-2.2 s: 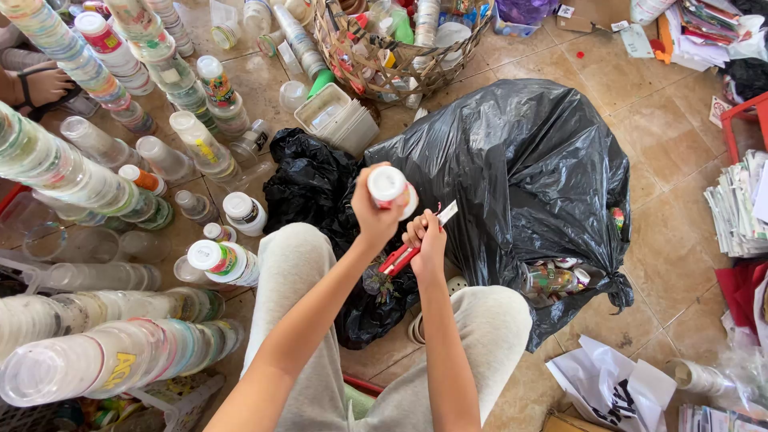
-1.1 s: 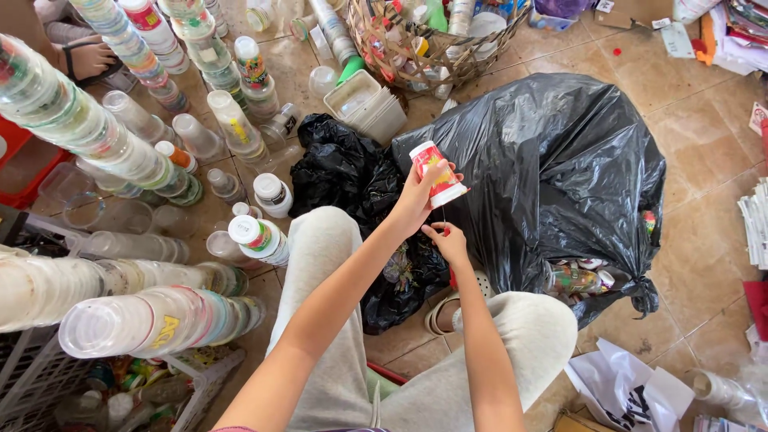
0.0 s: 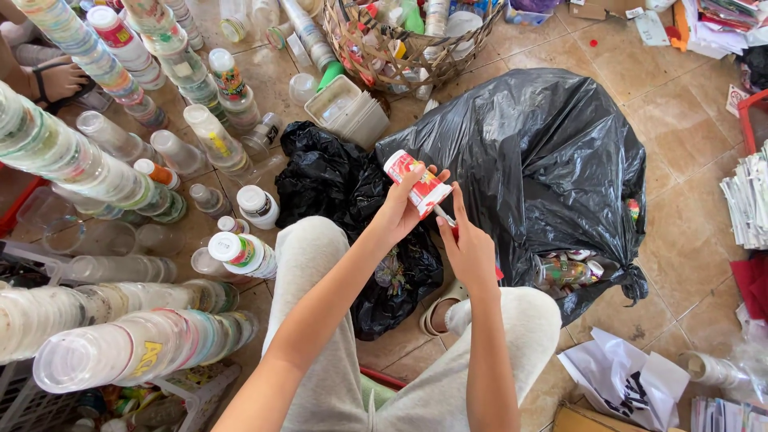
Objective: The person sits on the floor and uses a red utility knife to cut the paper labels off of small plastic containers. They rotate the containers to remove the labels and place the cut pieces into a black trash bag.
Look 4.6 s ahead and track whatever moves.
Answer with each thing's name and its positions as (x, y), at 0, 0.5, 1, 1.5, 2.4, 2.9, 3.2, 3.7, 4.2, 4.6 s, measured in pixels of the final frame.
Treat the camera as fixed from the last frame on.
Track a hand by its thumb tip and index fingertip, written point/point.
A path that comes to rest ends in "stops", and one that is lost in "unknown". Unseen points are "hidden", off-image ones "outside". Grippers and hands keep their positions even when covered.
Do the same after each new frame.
red and white plastic cup: (416, 182) (410, 183) (406, 186) (397, 185) (410, 191) stops
red utility knife: (466, 241) (464, 238) (456, 239) (452, 235) (445, 235) (437, 241) (435, 258) (429, 264) (424, 271) (427, 273)
left hand: (418, 168)/(422, 164) (412, 161)/(418, 168) (405, 163)/(414, 171) (397, 164)/(402, 174) (416, 169)/(420, 175) (414, 168)/(416, 173) (409, 167)/(412, 171) (407, 168)/(412, 171) (409, 169)/(411, 163) (412, 169)/(407, 159)
right hand: (441, 220)/(456, 185) (434, 216)/(454, 180) (430, 222)/(457, 188) (448, 211)/(432, 211) (440, 213)/(436, 225) (432, 216)/(428, 229) (429, 220)/(420, 232) (423, 223)/(412, 234) (420, 220)/(409, 232) (424, 222)/(414, 236)

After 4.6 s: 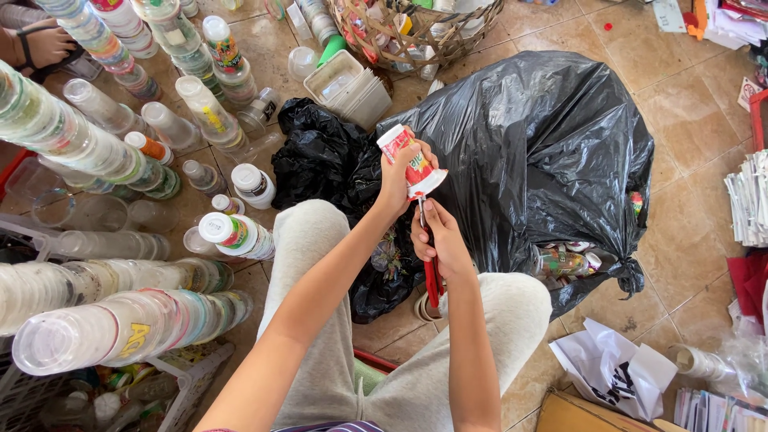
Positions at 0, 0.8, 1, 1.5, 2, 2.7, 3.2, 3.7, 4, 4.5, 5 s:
red and white plastic cup: (410, 162) (417, 171) (416, 171) (414, 172) (413, 173) (412, 170) (410, 160) (412, 155) (422, 157) (429, 160) (430, 166)
red utility knife: (428, 252) (446, 236) (447, 238) (449, 239) (449, 238) (452, 232) (446, 230) (453, 229) (444, 238) (452, 233) (457, 223)
left hand: (417, 144)/(413, 133) (441, 177)/(421, 143) (439, 173)/(417, 145) (437, 175)/(416, 149) (439, 179)/(416, 152) (435, 176)/(412, 147) (413, 146)/(405, 128) (423, 140)/(412, 128) (446, 163)/(426, 126) (452, 166)/(432, 133) (456, 170)/(435, 144)
right hand: (428, 200)/(417, 214) (454, 196)/(438, 211) (448, 198)/(437, 222) (439, 195)/(441, 228) (455, 190)/(443, 213) (447, 195)/(445, 198) (439, 194)/(440, 192) (447, 195)/(450, 191) (452, 190)/(432, 201) (455, 190)/(447, 217) (457, 190)/(447, 218)

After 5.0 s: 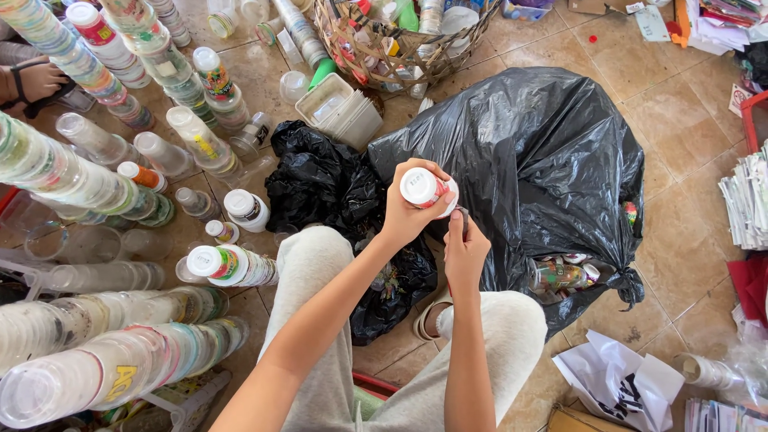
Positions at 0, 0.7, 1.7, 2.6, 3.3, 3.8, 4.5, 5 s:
red and white plastic cup: (428, 191) (425, 191) (412, 186) (412, 191) (410, 188) (405, 177) (416, 187) (419, 186)
red utility knife: (458, 246) (458, 230) (457, 231) (456, 229) (450, 245) (447, 233) (446, 252) (449, 249)
left hand: (455, 194)/(433, 170) (453, 196)/(431, 176) (435, 184)/(410, 162) (434, 185)/(407, 167) (431, 180)/(405, 164) (422, 162)/(395, 154) (436, 180)/(414, 157) (439, 177)/(418, 159)
right hand: (457, 213)/(448, 241) (451, 206)/(444, 240) (446, 204)/(442, 240) (445, 203)/(445, 230) (448, 206)/(439, 236) (443, 211)/(435, 229) (449, 212)/(442, 232) (451, 207)/(442, 239)

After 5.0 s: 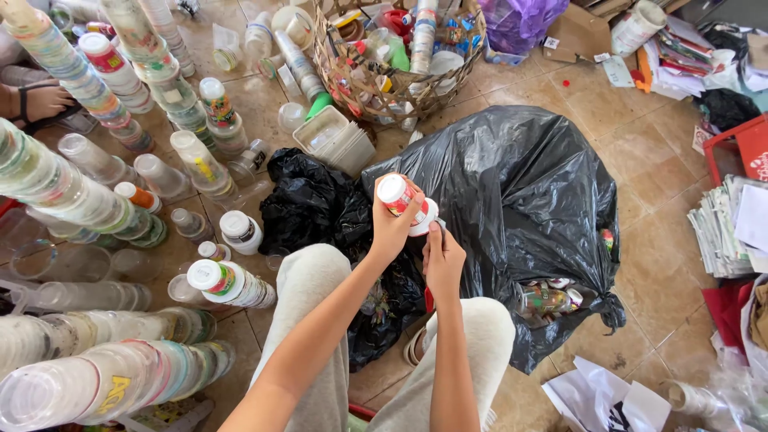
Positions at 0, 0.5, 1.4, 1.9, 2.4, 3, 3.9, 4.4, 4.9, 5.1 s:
red and white plastic cup: (406, 203) (398, 203) (389, 198) (392, 215) (391, 219) (404, 214) (404, 219) (410, 228) stops
red utility knife: (434, 264) (428, 265) (427, 269) (425, 280) (432, 279) (445, 278) (433, 281) stops
left hand: (424, 195)/(405, 178) (414, 191)/(396, 179) (400, 198)/(377, 180) (410, 204)/(389, 188) (409, 210)/(390, 189) (421, 207)/(405, 188) (428, 210)/(414, 198) (433, 232)/(423, 213) (433, 226)/(421, 213) (434, 225)/(423, 213)
right hand: (435, 224)/(427, 254) (424, 228)/(416, 257) (410, 247)/(413, 261) (437, 226)/(430, 242) (416, 250)/(420, 251) (440, 239)/(434, 243) (434, 239)/(432, 260) (435, 244)/(433, 268) stops

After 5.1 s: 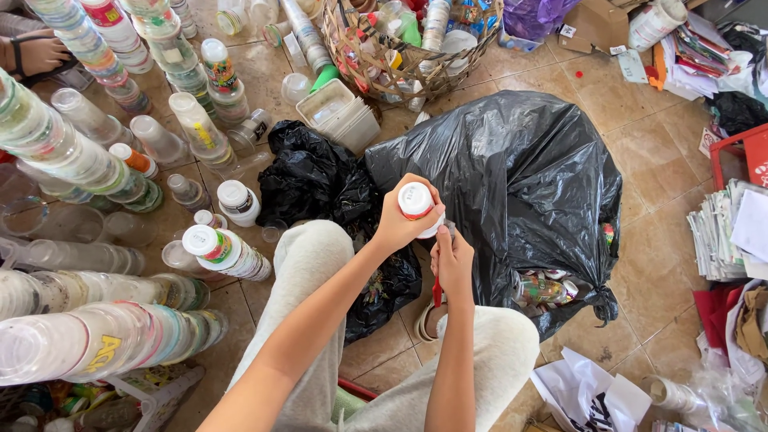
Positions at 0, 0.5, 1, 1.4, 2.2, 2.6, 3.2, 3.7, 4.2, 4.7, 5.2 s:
red and white plastic cup: (419, 208) (419, 204) (417, 200) (416, 197) (414, 197) (405, 201) (395, 194) (385, 178) (389, 181) (404, 193) (414, 198)
red utility knife: (440, 265) (438, 265) (433, 261) (427, 264) stops
left hand: (441, 208)/(432, 195) (441, 205)/(433, 190) (443, 198)/(429, 183) (444, 199)/(433, 185) (443, 193)/(427, 181) (429, 190)/(415, 180) (419, 181)/(387, 169) (394, 167)/(373, 154) (395, 180)/(381, 151) (414, 193)/(403, 167) (424, 208)/(424, 173)
right hand: (445, 227)/(439, 250) (442, 223)/(435, 251) (448, 224)/(434, 239) (438, 216)/(427, 240) (439, 218)/(430, 242) (427, 224)/(421, 250) (426, 225)/(420, 252) (411, 232)/(409, 251) (408, 231)/(415, 237) (433, 226)/(441, 206) (441, 221)/(440, 207)

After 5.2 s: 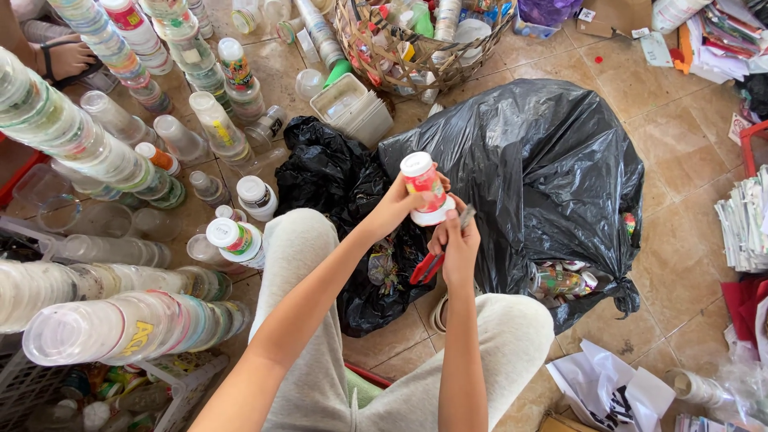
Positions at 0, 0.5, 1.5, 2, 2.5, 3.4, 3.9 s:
red and white plastic cup: (426, 188) (404, 179) (406, 172) (400, 195) (399, 193) (412, 193) (416, 199)
red utility knife: (438, 250) (419, 246) (448, 252) (455, 247) stops
left hand: (436, 197)/(435, 163) (429, 185)/(407, 161) (424, 178)/(403, 153) (415, 191)/(388, 171) (408, 187)/(393, 167) (437, 196)/(425, 164) (436, 203)/(425, 171)
right hand: (453, 211)/(452, 197) (445, 213)/(434, 193) (445, 225)/(430, 239) (440, 225)/(443, 240) (434, 216)/(444, 237) (452, 224)/(441, 246) (452, 220)/(446, 248)

